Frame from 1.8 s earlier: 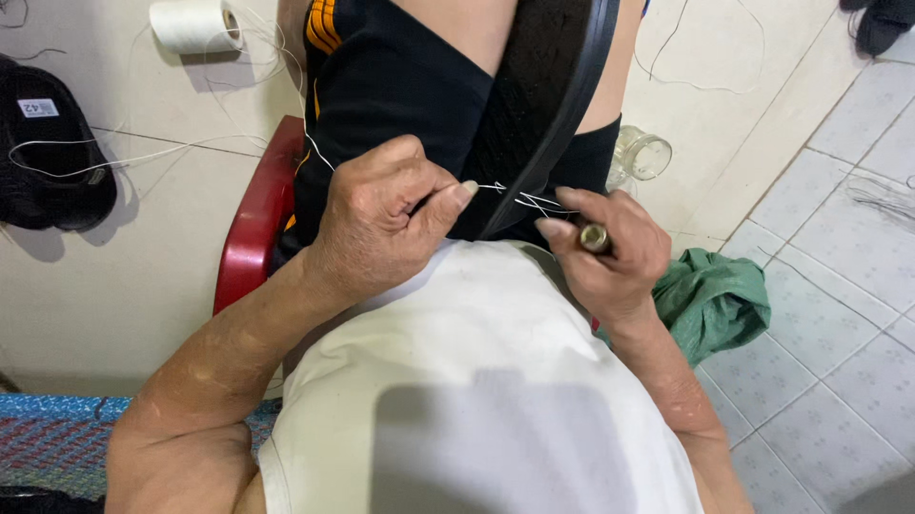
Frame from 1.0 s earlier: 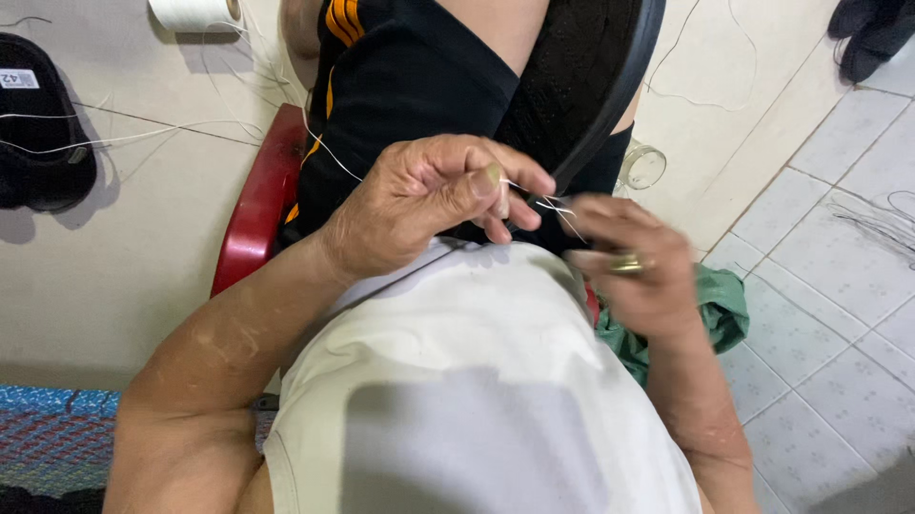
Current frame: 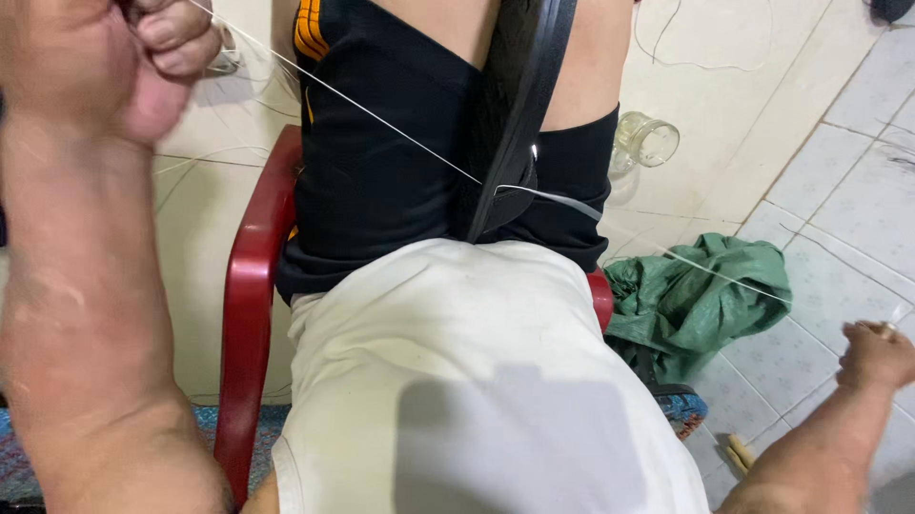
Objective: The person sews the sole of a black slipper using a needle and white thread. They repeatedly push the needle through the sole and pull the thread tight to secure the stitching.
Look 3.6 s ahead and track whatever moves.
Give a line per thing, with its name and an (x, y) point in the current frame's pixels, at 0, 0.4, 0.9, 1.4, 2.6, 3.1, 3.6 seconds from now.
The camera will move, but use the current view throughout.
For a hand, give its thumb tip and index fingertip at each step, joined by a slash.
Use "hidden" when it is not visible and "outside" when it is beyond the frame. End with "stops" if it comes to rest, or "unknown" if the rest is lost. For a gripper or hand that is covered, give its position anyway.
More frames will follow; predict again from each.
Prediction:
black slipper: (515, 107) (515, 107) (515, 107) (515, 107) (539, 100) (533, 66) (564, 60)
wooden-handled sewing awl: (886, 327) (623, 236) (663, 155) (612, 191) (546, 180) (547, 173) (620, 229)
white thread: (429, 153) (548, 192) (539, 183) (488, 170) (493, 190) (486, 178) (551, 191)
left hand: outside/(126, 5) (467, 237)/(468, 204) outside/(478, 66) (302, 63)/(290, 48) (496, 201)/(463, 192) (484, 156)/(483, 142) (508, 196)/(493, 182)
right hand: (847, 323)/(857, 317) (580, 214)/(626, 172) (608, 191)/(595, 212) (608, 213)/(610, 177) (545, 181)/(548, 183) (550, 183)/(553, 176) (627, 227)/(625, 226)

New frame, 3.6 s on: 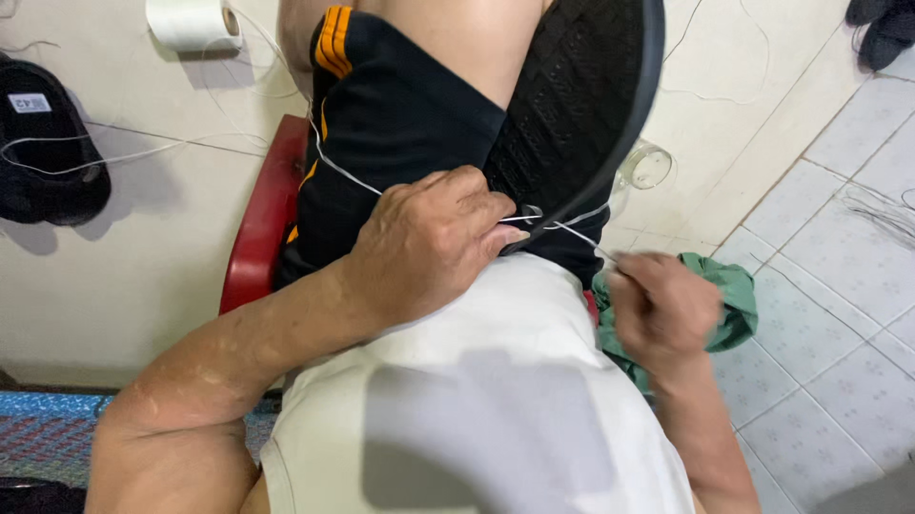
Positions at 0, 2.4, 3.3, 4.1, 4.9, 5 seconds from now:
black slipper: (586, 107) (565, 141) (565, 141) (567, 154) (564, 125) (571, 121)
wooden-handled sewing awl: (618, 264) (827, 304) (686, 203) (609, 233) (563, 205) (562, 206)
white thread: (558, 224) (457, 168) (574, 212) (568, 227) (374, 152) (372, 156)
left hand: (517, 229)/(504, 214) (384, 65)/outside (567, 33)/(530, 95) (548, 240)/(545, 182) (524, 223)/(509, 225) (519, 233)/(507, 235)
right hand: (624, 263)/(622, 263) (777, 269)/(803, 263) (625, 211)/(618, 230) (587, 237)/(588, 228) (556, 210)/(564, 211) (561, 212)/(567, 211)

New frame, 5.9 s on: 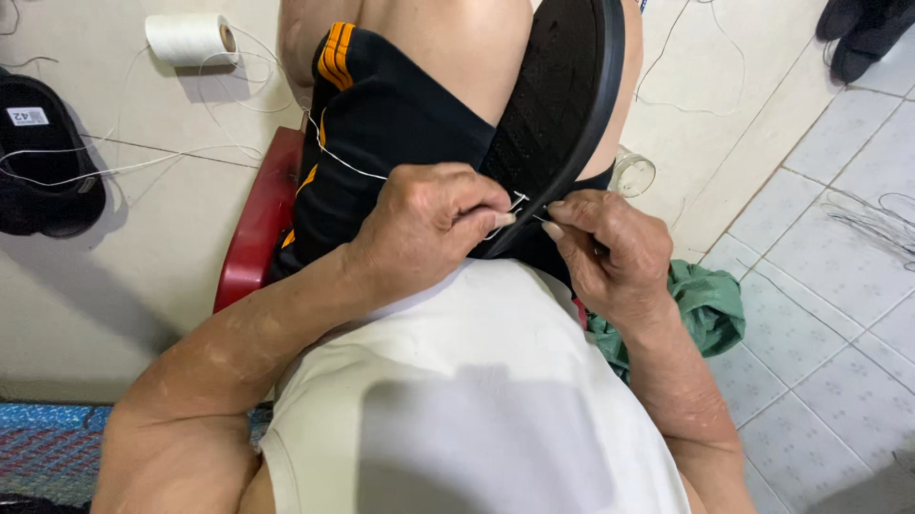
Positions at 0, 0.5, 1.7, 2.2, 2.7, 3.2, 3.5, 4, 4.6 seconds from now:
black slipper: (560, 111) (546, 136) (546, 136) (546, 136) (546, 136) (546, 136) (546, 136) (546, 136) (550, 149)
wooden-handled sewing awl: (552, 210) (632, 258) (568, 266) (587, 265) (605, 263) (625, 262) (663, 204) (650, 214) (605, 216)
white thread: (515, 204) (549, 216) (546, 201) (607, 219) (484, 179) (581, 234) (568, 210) (526, 191) (562, 212)
left hand: (508, 206)/(507, 208) (488, 184)/(463, 220) (498, 192)/(483, 210) (513, 204)/(487, 213) (282, 8)/(259, 11) (526, 208)/(524, 225) (558, 77)/(529, 128) (362, 65)/(378, 78) (548, 227)/(545, 164)
right hand: (555, 218)/(560, 207) (575, 253)/(618, 215) (571, 246)/(569, 230) unknown

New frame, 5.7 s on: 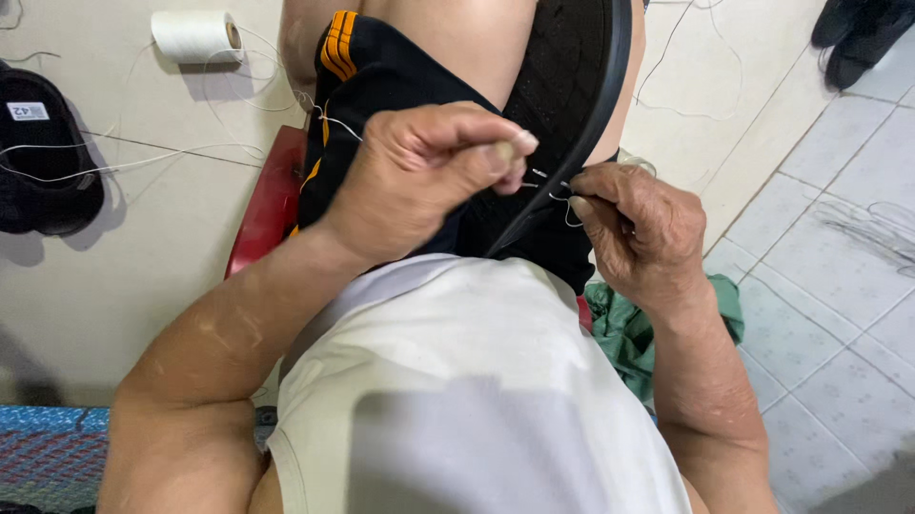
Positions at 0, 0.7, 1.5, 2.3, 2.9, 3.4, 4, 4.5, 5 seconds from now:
wooden-handled sewing awl: (569, 186) (618, 262) (625, 253) (577, 259) (735, 311) (791, 330) (661, 254) (694, 193) (606, 203)
white thread: (529, 184) (556, 201) (570, 197) (544, 179) (624, 213) (472, 166) (640, 220) (611, 178) (578, 178)
left hand: (513, 158)/(530, 147) (504, 157)/(471, 191) (519, 171)/(495, 191) (515, 173)/(484, 196) (527, 186)/(496, 204) outside/(263, 58) (541, 147)/(534, 169) outside/(520, 31) (516, 186)/(503, 114)
right hand: (579, 194)/(577, 190) (574, 253)/(614, 223) (587, 216)/(615, 201) (559, 231)/(566, 194) unknown

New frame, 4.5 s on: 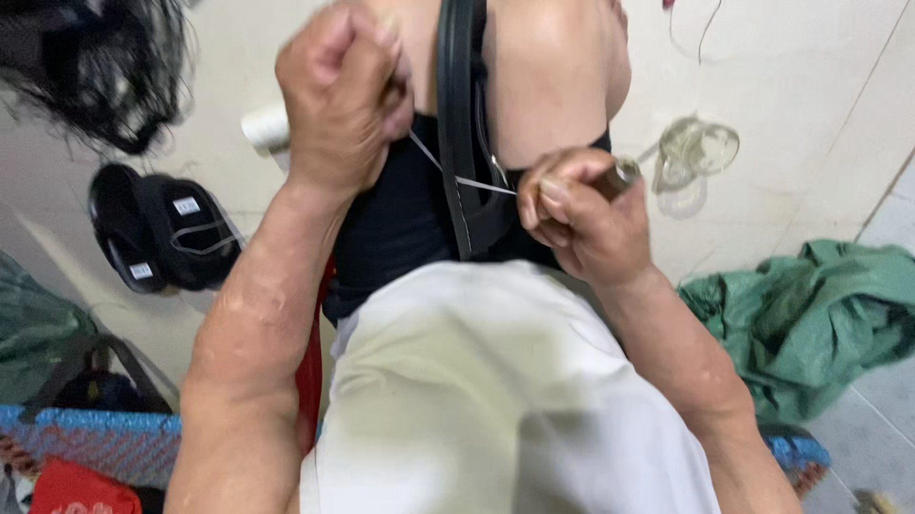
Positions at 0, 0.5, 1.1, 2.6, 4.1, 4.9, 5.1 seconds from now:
wooden-handled sewing awl: (623, 173) (535, 202) (518, 185) (608, 225) hidden (587, 223) (630, 178)
white thread: (479, 183) (444, 191) (444, 191) (482, 187) (536, 194) (481, 209) (457, 181)
left hand: (386, 37)/(382, 72) (422, 206)/(383, 147) (481, 214)/(450, 144) (424, 168)/(412, 207) (400, 158)/(375, 194) (363, 191)/(401, 206) (403, 73)/(421, 119)
right hand: (547, 183)/(556, 215) (529, 215)/(531, 203) (507, 180)/(492, 188) (548, 226)/(587, 184) outside (521, 218)/(528, 215) (565, 209)/(544, 220)

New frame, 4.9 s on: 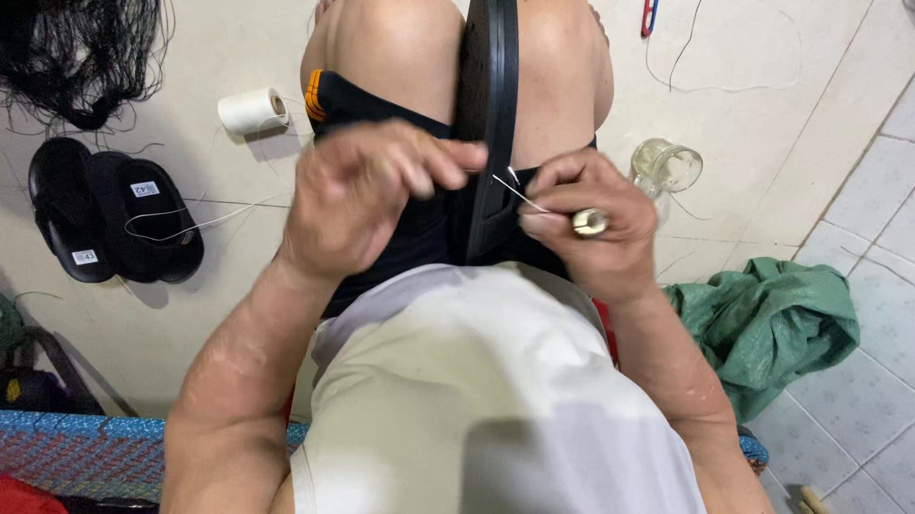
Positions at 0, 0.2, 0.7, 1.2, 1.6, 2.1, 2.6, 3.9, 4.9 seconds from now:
black slipper: (488, 126) (488, 126) (488, 126) (491, 132) (495, 127) (492, 112) (494, 102) stops
wooden-handled sewing awl: (589, 221) (642, 177) (658, 153) (538, 180) (549, 171) (517, 162) (529, 159) (601, 195) (613, 261)
white thread: (515, 193) (503, 163) (502, 166) (493, 176) (493, 176) (441, 166) (408, 150) (475, 148) (505, 155)
left hand: (397, 168)/(426, 188) (439, 57)/(448, 105) (361, 58)/(373, 74) (485, 198)/(461, 127) (494, 192)/(470, 121) (466, 188)/(447, 163) (437, 133)/(450, 126) (461, 157)/(462, 175) (471, 160)/(474, 180)
right hand: (526, 213)/(533, 211) (581, 203)/(557, 213) (635, 175)/(622, 127) (532, 188)/(532, 180) (574, 168)/(531, 170) (516, 163)/(521, 159) (529, 164)/(525, 161) (526, 214)/(539, 227) (558, 231)/(570, 243)

